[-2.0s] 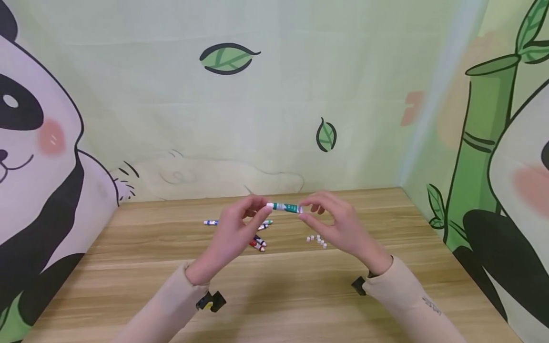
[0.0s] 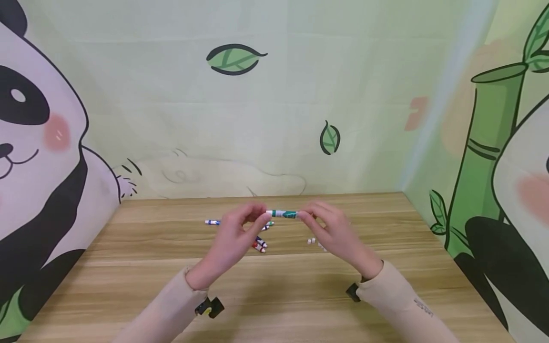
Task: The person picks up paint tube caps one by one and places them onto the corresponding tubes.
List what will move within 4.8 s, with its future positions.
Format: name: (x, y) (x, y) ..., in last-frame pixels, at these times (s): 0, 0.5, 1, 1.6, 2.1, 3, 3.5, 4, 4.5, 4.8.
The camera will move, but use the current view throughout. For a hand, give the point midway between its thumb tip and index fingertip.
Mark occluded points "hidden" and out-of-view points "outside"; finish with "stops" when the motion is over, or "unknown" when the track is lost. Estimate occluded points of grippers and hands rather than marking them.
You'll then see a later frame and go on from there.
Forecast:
teal green paint tube: (285, 214) (284, 215) (268, 204) (236, 197) (218, 204) (208, 220) (210, 228) (214, 229) stops
left hand: (269, 213) (268, 213) (252, 203) (225, 197) (208, 202) (200, 216) (202, 223) (207, 223) stops
right hand: (293, 215) (292, 216) (289, 216) (299, 214) (318, 206) (337, 208) (342, 215) (343, 222) (340, 227) (341, 228)

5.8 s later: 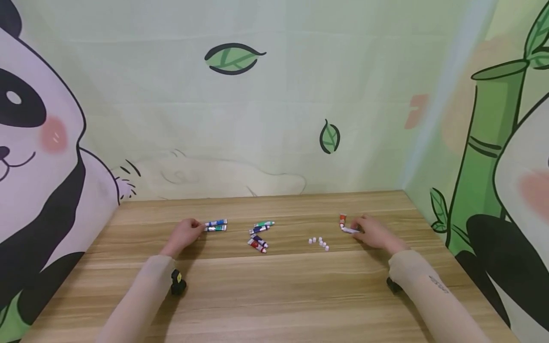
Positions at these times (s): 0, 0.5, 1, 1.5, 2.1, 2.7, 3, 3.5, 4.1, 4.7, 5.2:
white paint tube: (352, 231) (355, 232) (355, 235) (356, 240) (355, 240) (355, 239) (355, 240) (355, 240) (357, 238) (352, 222) (336, 218)
small white cap: (311, 240) (311, 240) (311, 240) (311, 240) (311, 240) (311, 240) (312, 242) (312, 241) (299, 235) (283, 202) (283, 203)
left hand: (206, 224) (205, 215) (241, 208) (270, 215) (296, 229) (304, 234) (308, 236) (307, 237) (294, 228) (281, 202) (281, 200)
right hand: (342, 228) (347, 229) (348, 234) (348, 236) (348, 237) (348, 237) (348, 238) (348, 238) (349, 237) (347, 222) (332, 218)

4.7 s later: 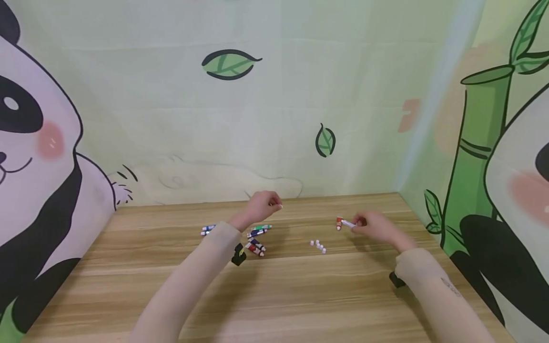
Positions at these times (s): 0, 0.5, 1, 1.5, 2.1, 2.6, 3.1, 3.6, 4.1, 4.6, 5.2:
white paint tube: (348, 224) (333, 220) (318, 209) (307, 213) (301, 222) (296, 223) (294, 219) (292, 219) (292, 219) (288, 222) (285, 221)
small white cap: (280, 205) (281, 206) (281, 196) (283, 207) (285, 219) (282, 223) (278, 219) (277, 219) (277, 219) (275, 222) (270, 221)
left hand: (279, 205) (279, 203) (278, 196) (280, 206) (282, 217) (280, 220) (277, 216) (276, 219) (277, 218) (274, 219) (270, 219)
right hand: (343, 224) (328, 220) (313, 211) (304, 215) (298, 223) (294, 224) (291, 219) (289, 218) stops

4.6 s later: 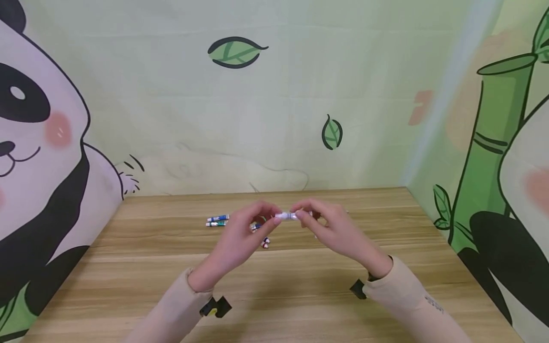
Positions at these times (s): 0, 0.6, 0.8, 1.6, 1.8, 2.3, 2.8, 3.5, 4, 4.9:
white paint tube: (292, 216) (288, 216) (289, 216) (289, 220) (289, 222) (289, 218) (283, 222) (245, 209) (225, 211) (221, 225)
small white cap: (278, 216) (274, 215) (273, 216) (278, 219) (280, 220) (274, 216) (270, 219) (231, 210) (214, 211) (211, 223)
left hand: (278, 213) (274, 213) (274, 213) (275, 216) (275, 218) (273, 214) (269, 218) (233, 207) (217, 209) (213, 219)
right hand: (289, 212) (290, 216) (289, 216) (290, 220) (291, 222) (289, 221) (282, 223) (297, 213) (313, 208) (324, 202)

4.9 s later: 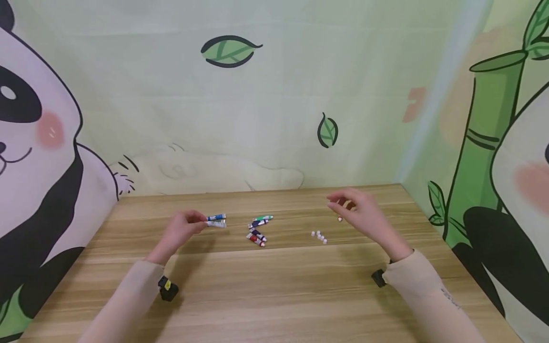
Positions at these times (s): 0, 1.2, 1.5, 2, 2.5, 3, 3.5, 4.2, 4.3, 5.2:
orange-red paint tube: (340, 217) (340, 217) (340, 217) (340, 217) (339, 215) (340, 216) (343, 217) (354, 220) stops
left hand: (209, 219) (207, 225) (207, 224) (206, 224) (206, 224) (206, 225) (207, 224) (217, 213) (223, 211) (281, 214)
right hand: (320, 200) (326, 200) (333, 195) (335, 204) (333, 209) (335, 213) (337, 215) (346, 219) (347, 219) (350, 222)

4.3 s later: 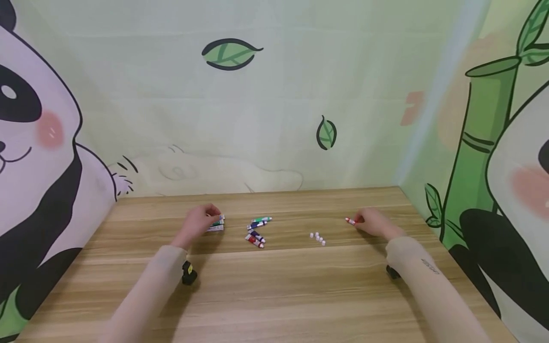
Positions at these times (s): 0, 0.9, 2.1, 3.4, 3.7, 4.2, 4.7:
orange-red paint tube: (353, 222) (356, 223) (355, 223) (353, 215) (348, 208) (336, 196) (322, 200)
small white cap: (311, 234) (311, 234) (311, 235) (301, 211) (296, 202) (290, 189) (292, 194)
left hand: (222, 212) (280, 215) (309, 232) (297, 210) (294, 202) (288, 189) (290, 194)
right hand: (345, 221) (349, 223) (347, 222) (344, 214) (340, 209) (328, 198) (316, 202)

